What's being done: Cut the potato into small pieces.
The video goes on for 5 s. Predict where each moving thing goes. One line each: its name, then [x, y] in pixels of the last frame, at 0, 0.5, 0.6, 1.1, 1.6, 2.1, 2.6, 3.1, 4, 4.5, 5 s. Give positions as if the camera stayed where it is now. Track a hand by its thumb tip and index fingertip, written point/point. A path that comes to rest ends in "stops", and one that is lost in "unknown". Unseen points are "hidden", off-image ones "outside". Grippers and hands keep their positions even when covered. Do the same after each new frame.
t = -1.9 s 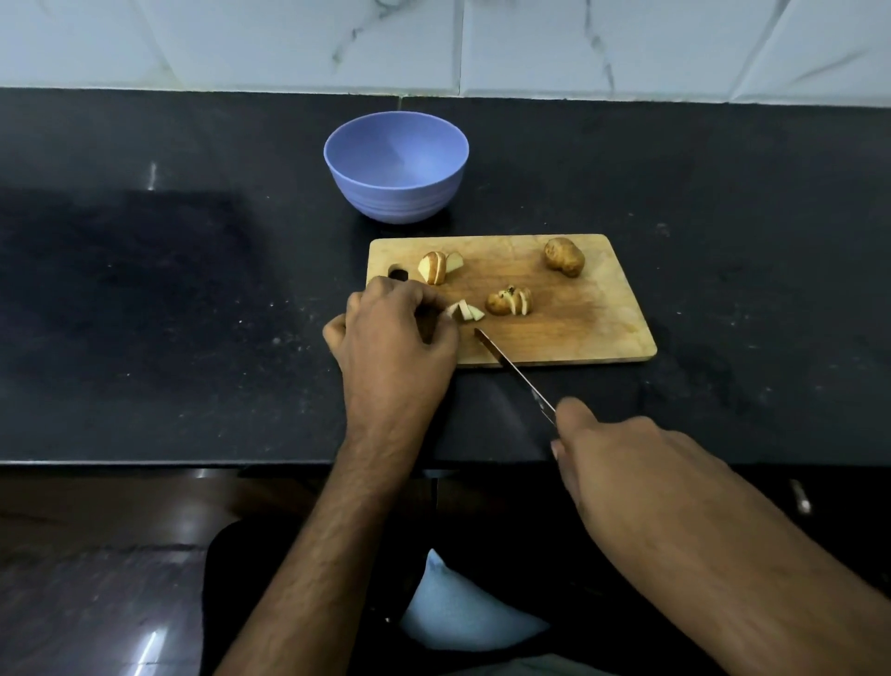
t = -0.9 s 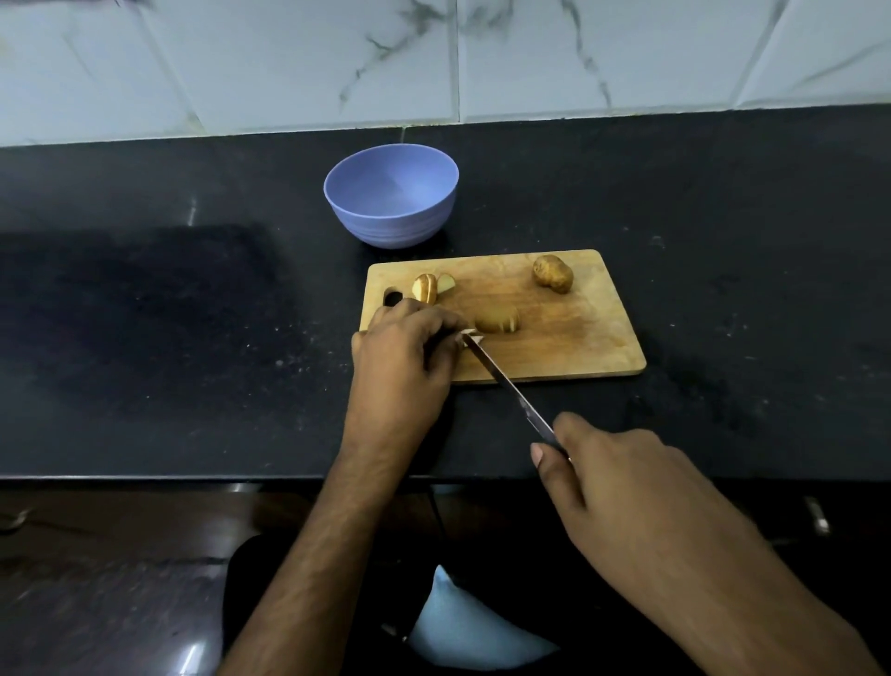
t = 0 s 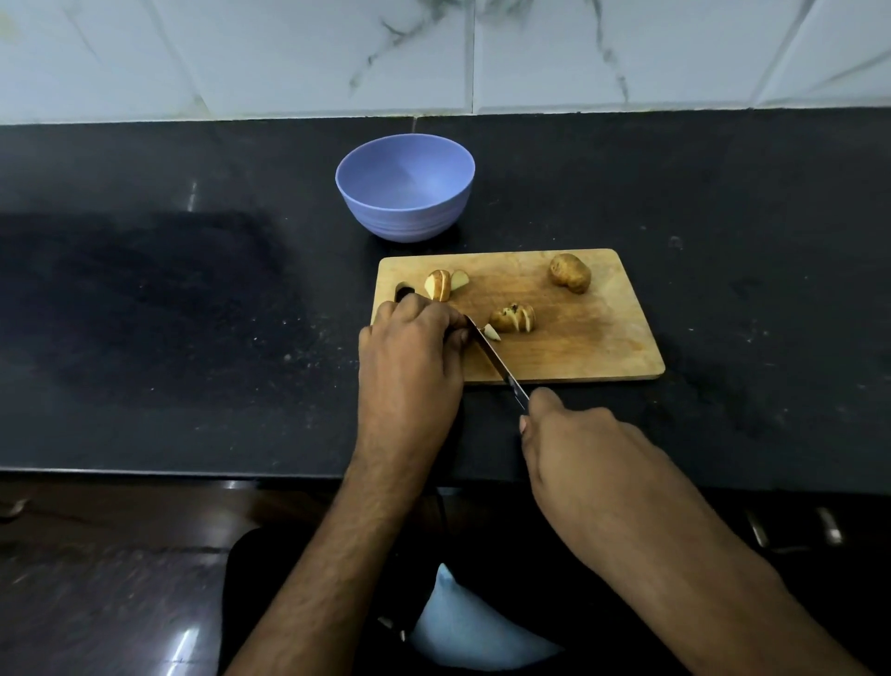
kitchen knife: [511, 381] [537, 403] [547, 391] [579, 399] [583, 383] [580, 384] [571, 374] [561, 393] [566, 388] [563, 385] [543, 380]
potato end piece: [498, 319] [498, 319] [498, 319] [498, 319] [498, 319] [502, 314] [506, 337] [493, 336] [504, 339] stops
left hand: [461, 325]/[464, 318] [439, 321]/[454, 309] [447, 327]/[469, 306] [470, 329]/[465, 324] [479, 317]/[471, 320] [502, 315]/[501, 304] [522, 343]/[509, 335] [488, 338]/[493, 335] [503, 335]/[501, 335] [500, 330]/[499, 331] [500, 321]/[495, 333]
right hand: [521, 413]/[529, 422] [542, 428]/[562, 452] [555, 422]/[573, 447] [585, 419]/[628, 451] [583, 398]/[616, 431] [581, 403]/[615, 437] [577, 394]/[599, 428] [576, 424]/[602, 452] [581, 417]/[603, 455] [583, 418]/[595, 449] [561, 408]/[561, 419]

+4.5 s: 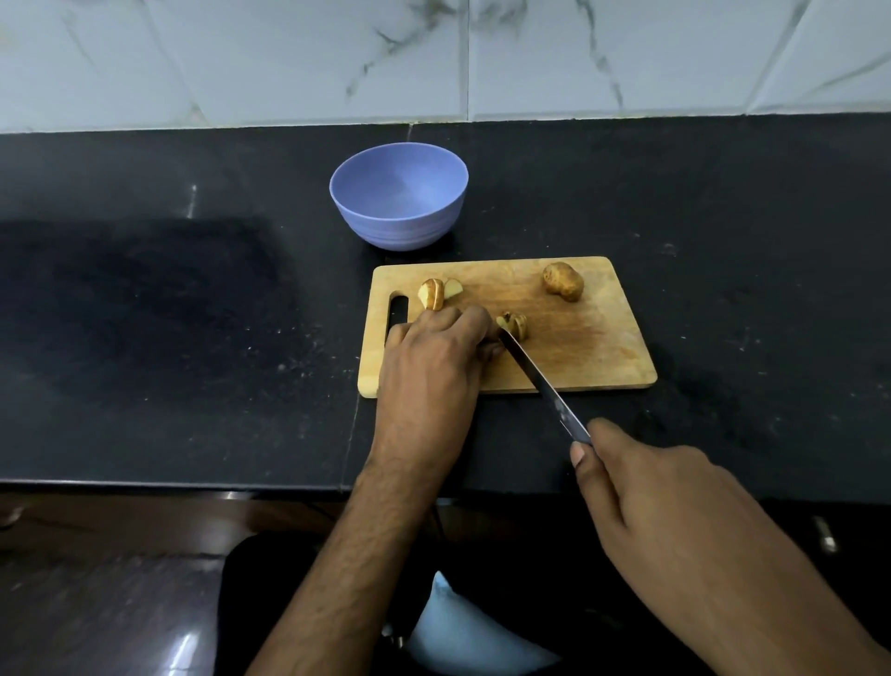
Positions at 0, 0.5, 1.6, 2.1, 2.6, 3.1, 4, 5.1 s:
kitchen knife: [553, 396] [535, 390] [541, 398] [538, 401] [560, 422] [602, 395] [578, 409] [548, 385]
potato end piece: [494, 344] [494, 342] [484, 348] [486, 346] [493, 348] [527, 355] hidden hidden
left hand: [492, 339]/[492, 341] [493, 330]/[487, 343] [477, 359]/[483, 336] [481, 348]/[483, 334] [475, 357]/[479, 323] [528, 351]/[517, 338] [524, 354]/[514, 346] [451, 302]/[427, 268]
right hand: [573, 430]/[586, 461] [553, 418]/[553, 429] [557, 422]/[573, 452] [553, 417]/[565, 456] [586, 442]/[607, 485] [622, 424]/[644, 469] [592, 433]/[610, 466] [564, 405]/[582, 435]

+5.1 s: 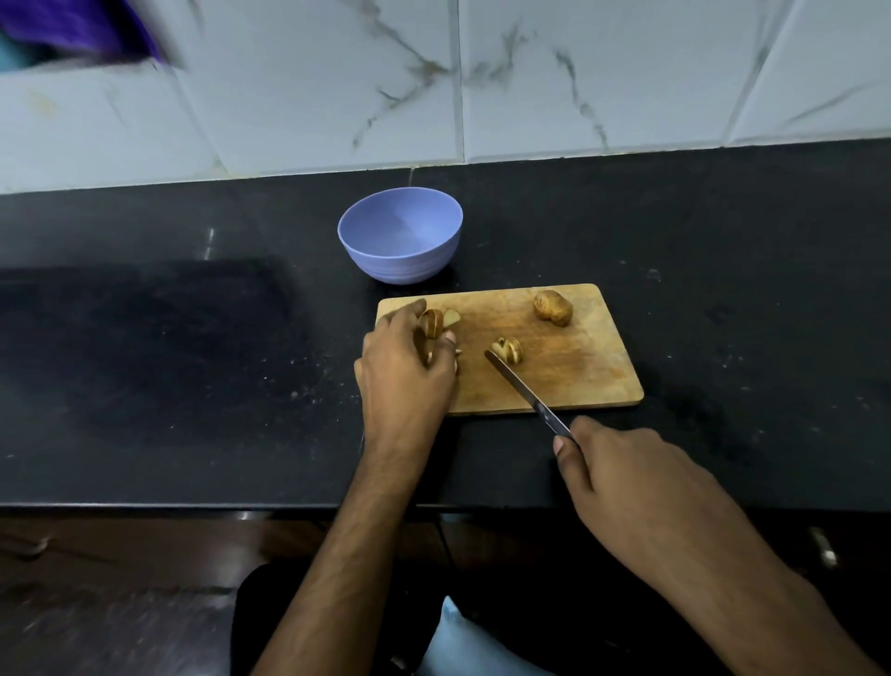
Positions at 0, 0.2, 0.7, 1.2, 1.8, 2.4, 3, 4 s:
kitchen knife: [539, 404] [543, 391] [560, 376] [559, 377] [562, 378] [555, 402] [544, 404] [555, 423]
sliced potato with brown skin: [507, 350] [511, 347] [529, 332] stops
pale potato slice: [429, 323] [433, 323] [430, 329] [463, 333] [495, 372] stops
pale potato slice: [439, 322] [442, 319] [445, 320] [452, 323] [460, 327] stops
left hand: [448, 330]/[426, 300] [439, 325]/[436, 309] [446, 324]/[436, 311] [483, 326]/[474, 310] [504, 372]/[511, 343] [511, 375]/[497, 351] [503, 366]/[498, 349] [502, 376]/[487, 356]
right hand: [553, 422]/[572, 451] [558, 406]/[568, 430] [571, 394]/[572, 409] [570, 395]/[571, 408] [571, 401]/[572, 414] [567, 426]/[580, 440] [559, 429]/[561, 442] [574, 450]/[586, 473]

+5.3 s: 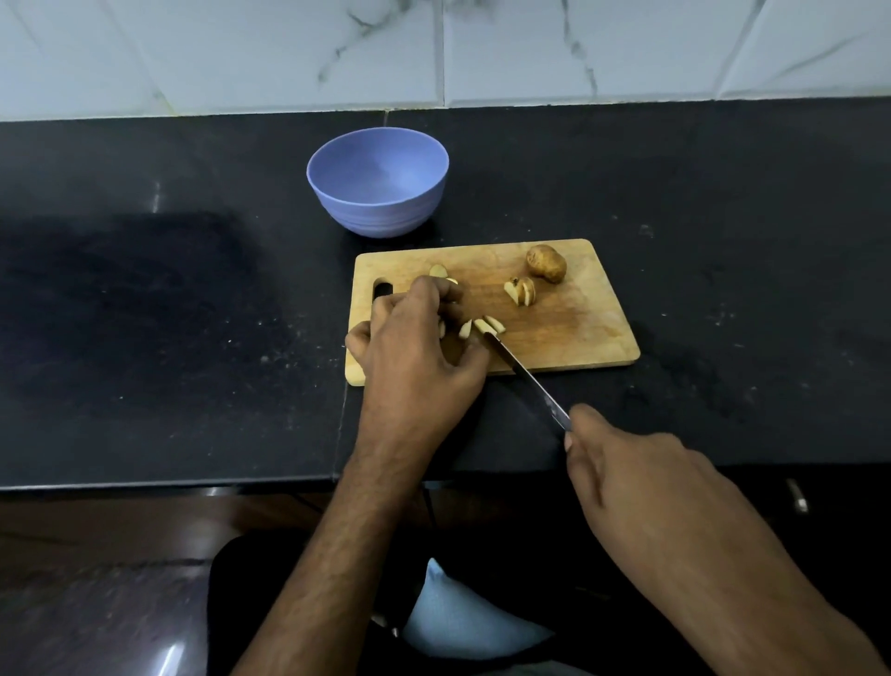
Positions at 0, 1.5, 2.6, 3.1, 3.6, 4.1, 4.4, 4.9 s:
kitchen knife: [543, 392] [520, 368] [552, 399] [570, 378] [572, 365] [557, 389] [584, 393] [600, 377]
pale potato slice: [482, 326] [465, 324] [492, 326] [511, 321] [515, 327] [515, 328] [518, 317] [518, 317]
left hand: [478, 333]/[461, 291] [466, 330]/[454, 296] [471, 327]/[471, 299] [493, 327]/[482, 322] [509, 342]/[492, 333] [496, 338]/[489, 336] [479, 329]/[480, 316] [489, 328]/[489, 316]
right hand: [566, 422]/[577, 443] [542, 387]/[550, 399] [577, 423]/[605, 450] [598, 397]/[620, 425] [594, 394]/[604, 422] [583, 409]/[597, 433] [611, 415]/[637, 448] [622, 403]/[654, 445]

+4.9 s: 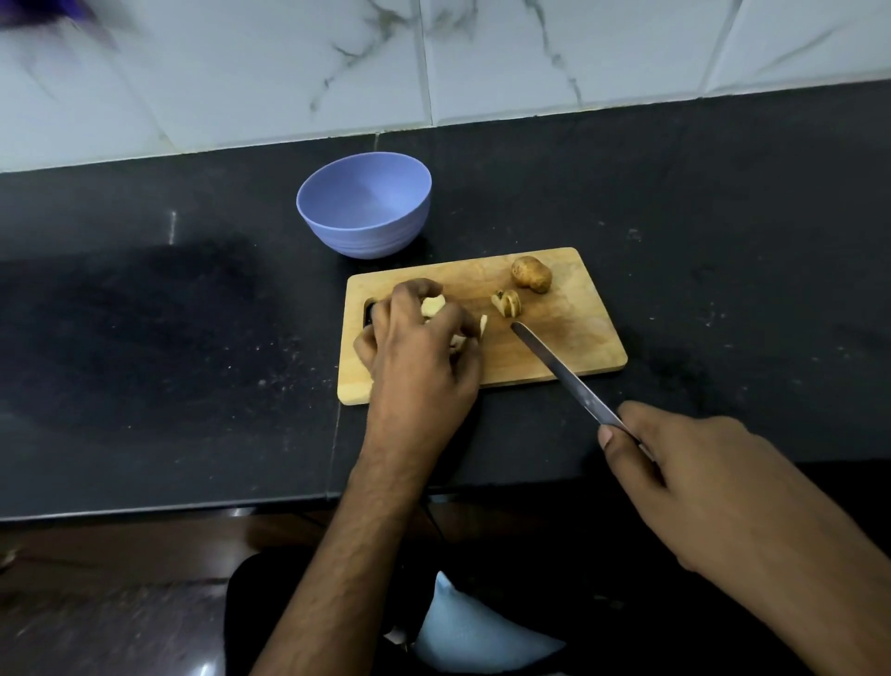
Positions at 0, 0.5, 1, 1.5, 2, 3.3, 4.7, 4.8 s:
kitchen knife: [579, 387] [563, 374] [539, 372] [572, 386] [560, 374] [541, 380] [530, 365] [524, 362]
pale potato slice: [483, 325] [481, 327] [471, 329] [480, 328] [449, 326] hidden hidden hidden
pale potato slice: [433, 305] [433, 305] [433, 305] [433, 305] [433, 305] [445, 309] [489, 331] [488, 332]
left hand: [475, 343]/[474, 330] [491, 329]/[480, 320] [482, 332]/[472, 332] [491, 329]/[482, 310] [436, 334]/[446, 319] [465, 309]/[438, 289] [497, 331]/[487, 308] [498, 332]/[486, 310]
right hand: [601, 413]/[636, 453] [581, 400]/[609, 442] [554, 384]/[561, 399] [596, 405]/[637, 449] [575, 395]/[605, 434] [555, 399]/[578, 431] [541, 385]/[546, 387] [528, 388]/[541, 388]

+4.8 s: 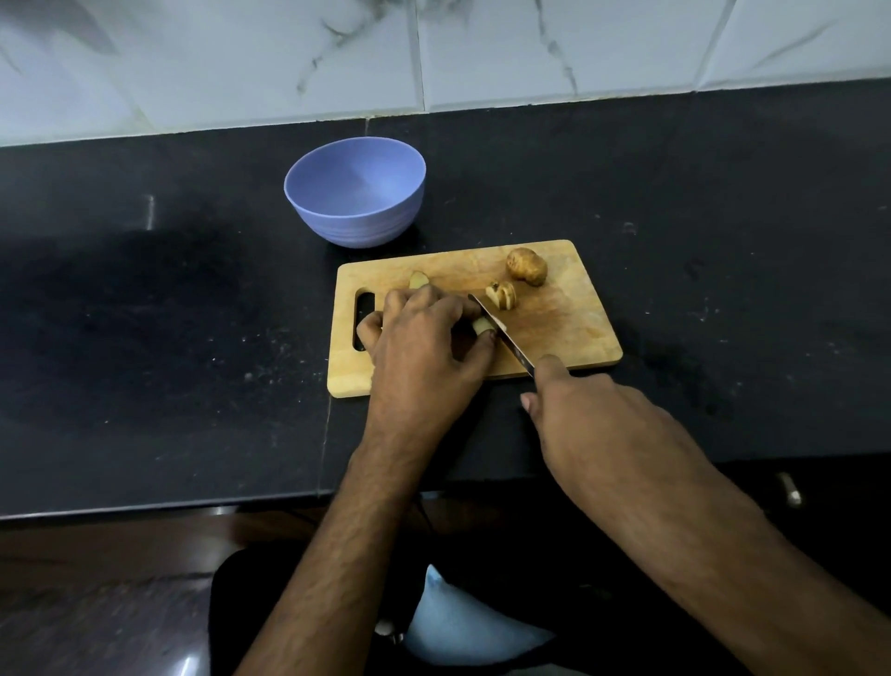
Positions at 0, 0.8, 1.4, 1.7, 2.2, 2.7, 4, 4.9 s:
kitchen knife: [521, 355] [519, 374] [510, 373] [514, 375] [527, 385] [503, 373] [515, 385] [544, 376]
left hand: [494, 325]/[482, 302] [483, 341]/[471, 317] [476, 340]/[472, 322] [467, 333]/[463, 321] [462, 330]/[453, 322] [448, 323]/[449, 308] [475, 348]/[484, 328] [485, 338]/[468, 327]
right hand: [524, 382]/[538, 382] [531, 397]/[542, 418] [515, 403]/[533, 422] [525, 417]/[539, 422] [542, 417]/[562, 440] [515, 391]/[530, 410] [523, 403]/[555, 425] [549, 408]/[561, 430]

